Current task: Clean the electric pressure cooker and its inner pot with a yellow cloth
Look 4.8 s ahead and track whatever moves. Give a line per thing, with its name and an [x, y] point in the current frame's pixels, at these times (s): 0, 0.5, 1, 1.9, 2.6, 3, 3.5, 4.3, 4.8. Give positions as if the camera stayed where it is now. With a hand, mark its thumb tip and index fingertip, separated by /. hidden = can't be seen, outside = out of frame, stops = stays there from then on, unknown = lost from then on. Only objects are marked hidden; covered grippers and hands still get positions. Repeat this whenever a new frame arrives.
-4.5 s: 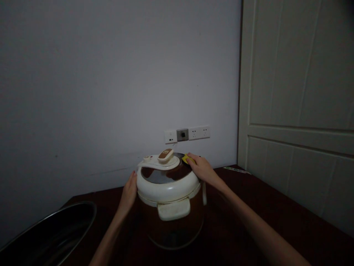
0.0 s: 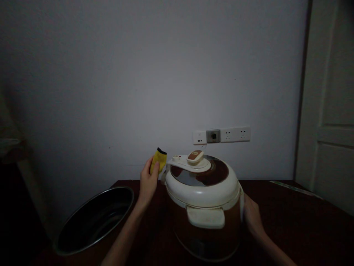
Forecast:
yellow cloth with black trim: [159, 160] [173, 156] [180, 154] [179, 156] [177, 164] [180, 173] [220, 193] [224, 164] [200, 153]
left hand: [161, 166]/[161, 161] [174, 152]/[176, 158] [179, 151]/[180, 155] [188, 155]/[188, 163] [187, 169]/[187, 159] [194, 178]/[196, 175] [239, 221]/[248, 205] [166, 167]/[166, 162] [167, 167]/[171, 170]
right hand: [240, 193]/[231, 190] [240, 193]/[232, 192] [241, 193]/[232, 191] [239, 192]/[231, 188] [240, 192]/[231, 187] [240, 193]/[231, 189] [246, 194]/[238, 169] [224, 166]/[219, 156] [202, 155]/[199, 160]

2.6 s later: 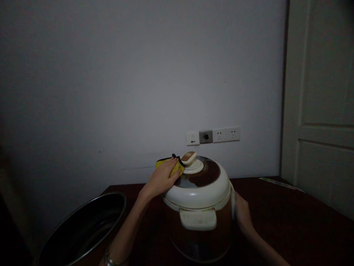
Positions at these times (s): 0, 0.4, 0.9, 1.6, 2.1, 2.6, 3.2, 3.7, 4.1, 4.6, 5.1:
yellow cloth with black trim: [170, 166] [172, 175] [212, 194] [215, 164] [193, 154] [203, 160] [209, 153] [188, 150] [183, 156] [183, 153] [182, 160]
left hand: [180, 170]/[180, 161] [187, 179]/[189, 176] [229, 220]/[237, 204] [159, 169]/[160, 164] [161, 169]/[165, 172] [161, 171]/[166, 174] stops
right hand: [231, 191]/[224, 186] [232, 191]/[223, 188] [235, 193]/[228, 169] [216, 166]/[211, 157] [195, 156]/[192, 161] [202, 166]/[203, 173] [209, 152]/[209, 160] [186, 149]/[184, 151] [177, 158]/[179, 156] [182, 152]/[184, 158] [174, 163]/[177, 165]

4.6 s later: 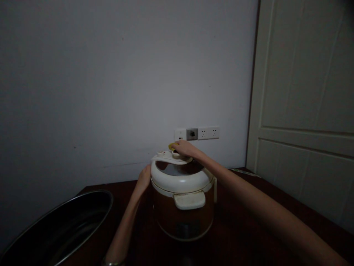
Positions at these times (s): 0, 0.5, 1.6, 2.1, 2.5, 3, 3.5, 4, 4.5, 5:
yellow cloth with black trim: [174, 147] [173, 153] [172, 152] [177, 145] [173, 150] [175, 145] [186, 149] [179, 169] [175, 160] [156, 146]
left hand: [151, 165]/[156, 169] [151, 165]/[156, 169] [151, 166]/[155, 170] [151, 166]/[156, 170] [151, 165]/[156, 169] [151, 165]/[155, 170] [151, 165]/[156, 170] [149, 164]/[154, 165] [178, 160]/[174, 153] [157, 145]/[156, 143]
right hand: [173, 146]/[174, 152] [166, 156]/[168, 158] [166, 154]/[169, 156] [177, 144]/[175, 150] [171, 155]/[168, 148] [174, 143]/[175, 152] [185, 148]/[183, 148] [179, 171]/[174, 168] [178, 156]/[174, 149] [218, 169]/[214, 164]

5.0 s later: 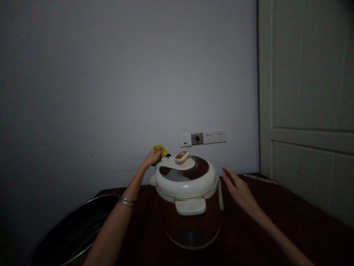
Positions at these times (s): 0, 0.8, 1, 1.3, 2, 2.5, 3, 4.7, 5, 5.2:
yellow cloth with black trim: [161, 151] [165, 167] [168, 161] [170, 157] [186, 194] [202, 203] [183, 206] hidden hidden [170, 211]
left hand: [162, 150]/[161, 149] [168, 172]/[168, 165] [171, 165]/[175, 159] [171, 158]/[174, 163] [194, 213]/[193, 184] [214, 242]/[219, 214] [182, 216]/[195, 221] unknown
right hand: [222, 175]/[219, 169] [217, 179]/[210, 175] [217, 179]/[210, 175] [217, 179]/[210, 174] [218, 180]/[210, 175] [218, 180]/[211, 175] [218, 181]/[211, 176] [222, 182]/[217, 176] stops

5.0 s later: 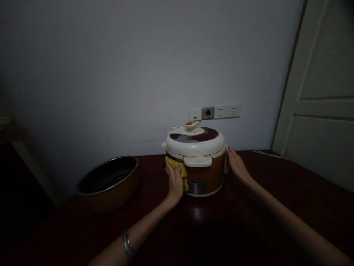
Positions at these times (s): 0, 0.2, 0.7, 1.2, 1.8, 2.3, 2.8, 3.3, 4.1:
yellow cloth with black trim: hidden [178, 167] [195, 187] [217, 200] [216, 190] [214, 173] hidden hidden hidden
white and brown pressure cooker lid: [195, 138] [195, 138] [195, 138] [195, 138] [194, 141] [194, 142] [194, 134] [194, 119] [189, 107]
right hand: [227, 149]/[222, 145] [227, 149]/[222, 144] [227, 149]/[222, 145] [234, 132]/[229, 129] [184, 130]/[187, 127] [185, 129]/[188, 127] [184, 120]/[188, 120] [182, 110]/[183, 111] [209, 98]/[204, 96]

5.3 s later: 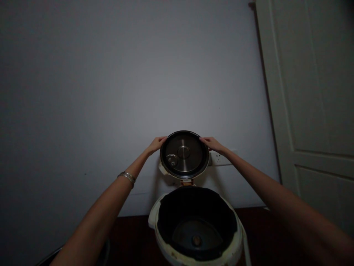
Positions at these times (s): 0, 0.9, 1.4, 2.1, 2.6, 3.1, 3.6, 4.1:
yellow cloth with black trim: hidden hidden hidden [208, 166] [168, 148] [170, 148] [174, 144] [191, 153]
left hand: [169, 138]/[171, 139] [145, 175]/[148, 172] [152, 191]/[155, 188] [158, 177]/[162, 172] [157, 176]/[160, 171] [161, 168]/[162, 165] stops

